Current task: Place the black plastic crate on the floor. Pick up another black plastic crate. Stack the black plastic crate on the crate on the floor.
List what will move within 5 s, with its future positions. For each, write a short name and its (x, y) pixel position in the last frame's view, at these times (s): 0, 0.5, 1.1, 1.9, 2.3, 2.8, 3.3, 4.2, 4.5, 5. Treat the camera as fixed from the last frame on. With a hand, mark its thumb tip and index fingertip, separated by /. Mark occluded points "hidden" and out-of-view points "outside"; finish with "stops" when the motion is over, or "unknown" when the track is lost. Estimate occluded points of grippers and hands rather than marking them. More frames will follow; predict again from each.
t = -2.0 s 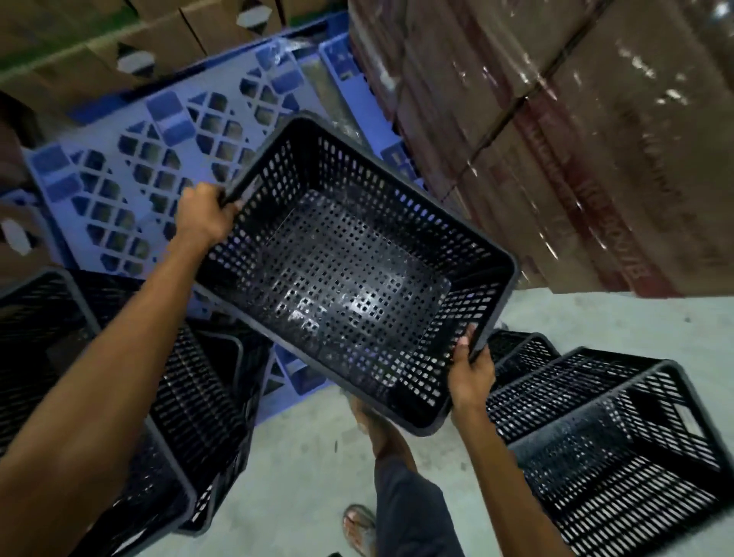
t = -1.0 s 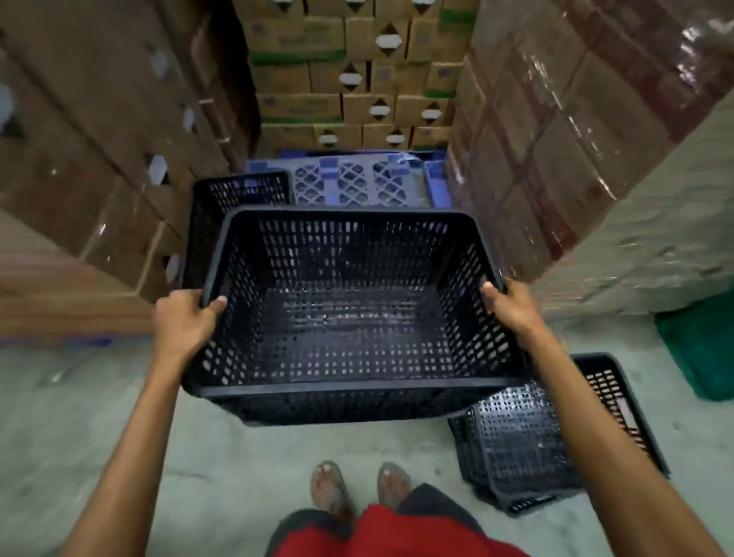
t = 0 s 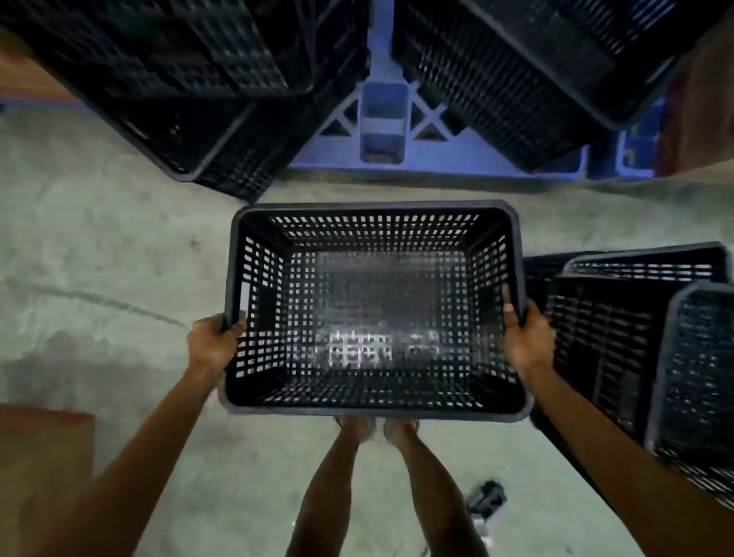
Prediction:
black plastic crate: (374, 310) (389, 278) (405, 267) stops
black plastic crate: (539, 69) (539, 69) (539, 69) (539, 69) outside outside hidden (388, 323) (394, 306) (397, 301)
left hand: (244, 317)/(239, 333) (287, 292)/(284, 288) (380, 301)/(377, 272) outside outside outside unknown
right hand: (510, 305)/(513, 302) (490, 286)/(496, 288) (530, 269)/(561, 223) (656, 63)/(707, 53) (672, 72)/(680, 85) outside unknown

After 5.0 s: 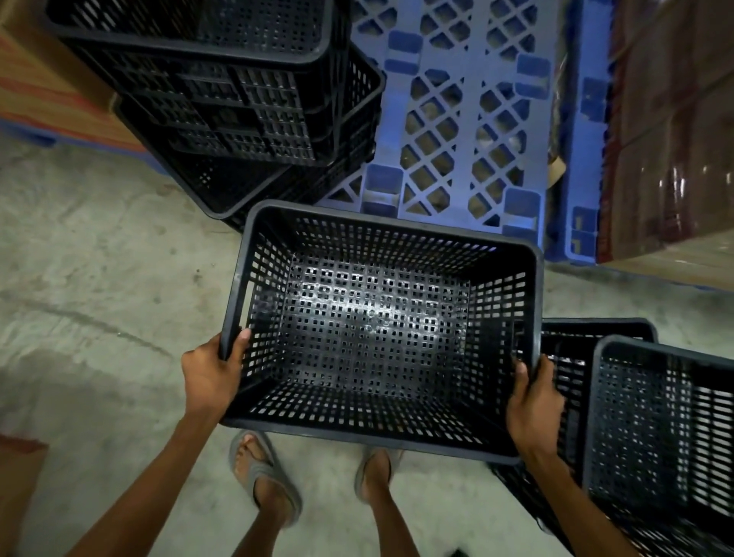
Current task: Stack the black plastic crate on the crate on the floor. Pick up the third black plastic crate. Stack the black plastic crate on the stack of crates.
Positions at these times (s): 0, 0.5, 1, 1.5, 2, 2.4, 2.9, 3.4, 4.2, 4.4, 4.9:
black plastic crate: (212, 63) (212, 63) (212, 63) (212, 63) (212, 63) (212, 63) (304, 97) (298, 106) (369, 148) (377, 240) (378, 309)
left hand: (247, 334)/(236, 357) (245, 338)/(227, 320) (263, 319)/(250, 275) (308, 338)/(269, 282) outside outside outside outside outside outside (28, 316)/(21, 346)
right hand: (525, 364)/(531, 361) (513, 361)/(541, 343) (507, 351)/(537, 317) (515, 364)/(551, 305) (370, 196)/(436, 73) outside/(246, 36) (155, 7)/(208, 74) (253, 59)/(251, 77) outside outside outside

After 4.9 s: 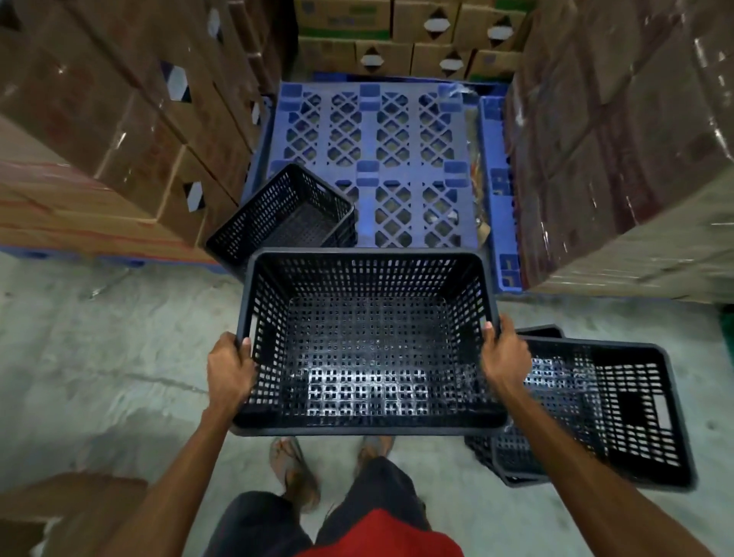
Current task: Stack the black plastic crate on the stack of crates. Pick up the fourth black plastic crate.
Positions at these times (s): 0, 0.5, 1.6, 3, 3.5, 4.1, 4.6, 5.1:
black plastic crate: (369, 342) (371, 345) (369, 340) (367, 345) (368, 336) (379, 320) stops
left hand: (242, 340)/(239, 350) (247, 343)/(245, 353) (250, 344)/(248, 353) (250, 354)/(245, 320) (257, 368)/(252, 322) (229, 341)/(209, 308) (177, 281)/(159, 265) (225, 268)/(211, 272)
right hand: (491, 323)/(501, 321) (481, 325)/(493, 319) (480, 324)/(487, 317) (472, 343)/(483, 307) (464, 350)/(483, 310) (364, 311)/(370, 270) (296, 206)/(301, 172) (300, 191)/(307, 172)

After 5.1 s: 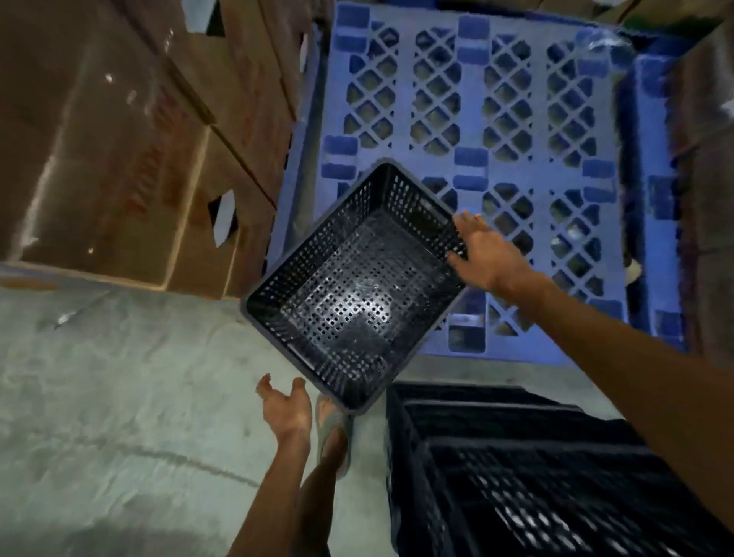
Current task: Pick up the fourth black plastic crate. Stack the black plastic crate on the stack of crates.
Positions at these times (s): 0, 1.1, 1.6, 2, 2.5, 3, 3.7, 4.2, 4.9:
black plastic crate: (358, 287) (415, 251) hidden hidden outside outside outside outside outside
left hand: (296, 380)/(268, 378) (281, 337)/(283, 349) unknown
right hand: (450, 252)/(459, 211) (652, 138)/(650, 138) unknown

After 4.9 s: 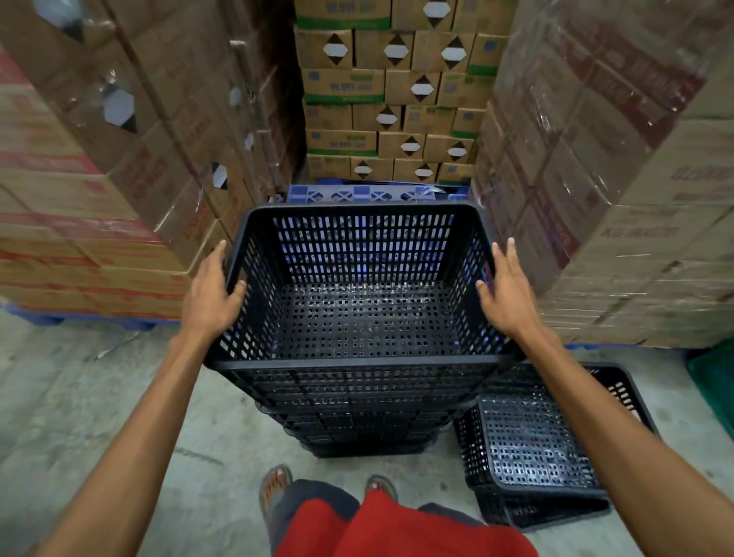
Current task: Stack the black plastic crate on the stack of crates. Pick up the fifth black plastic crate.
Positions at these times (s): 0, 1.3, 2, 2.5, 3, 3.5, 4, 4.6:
black plastic crate: (550, 434) (550, 434) (550, 434) (550, 434) (556, 421) (637, 402) outside outside
left hand: (245, 281)/(223, 244) (368, 252)/(363, 221) (569, 476)/(569, 453) (515, 430)/(497, 418) (477, 421)/(467, 422) (525, 387)/(512, 388) (693, 180)/(704, 184) outside
right hand: (479, 282)/(496, 244) (524, 289)/(544, 262) (696, 515)/(733, 498) (680, 461)/(686, 436) (639, 423)/(638, 421) outside outside unknown

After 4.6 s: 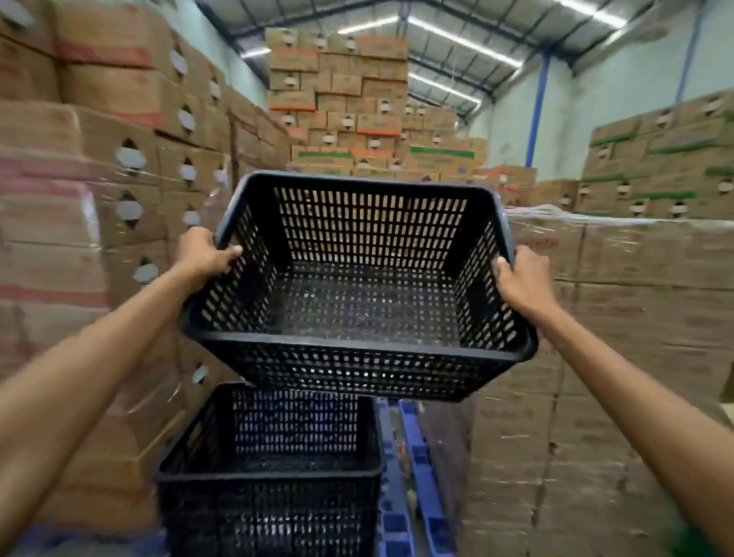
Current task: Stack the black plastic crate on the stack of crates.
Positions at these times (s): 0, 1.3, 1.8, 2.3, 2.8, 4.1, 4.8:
black plastic crate: (361, 285) (285, 368) (281, 368) (277, 369) (278, 367) (260, 364) hidden
left hand: (243, 246)/(224, 259) (193, 338)/(168, 337) (194, 339)/(171, 337) (190, 337)/(172, 336) (186, 347)/(183, 313) (369, 279)/(372, 258) outside
right hand: (502, 257)/(510, 269) (375, 334)/(380, 334) (374, 334)/(378, 335) (374, 339)/(384, 321) (358, 341)/(375, 312) (435, 347)/(446, 359) outside

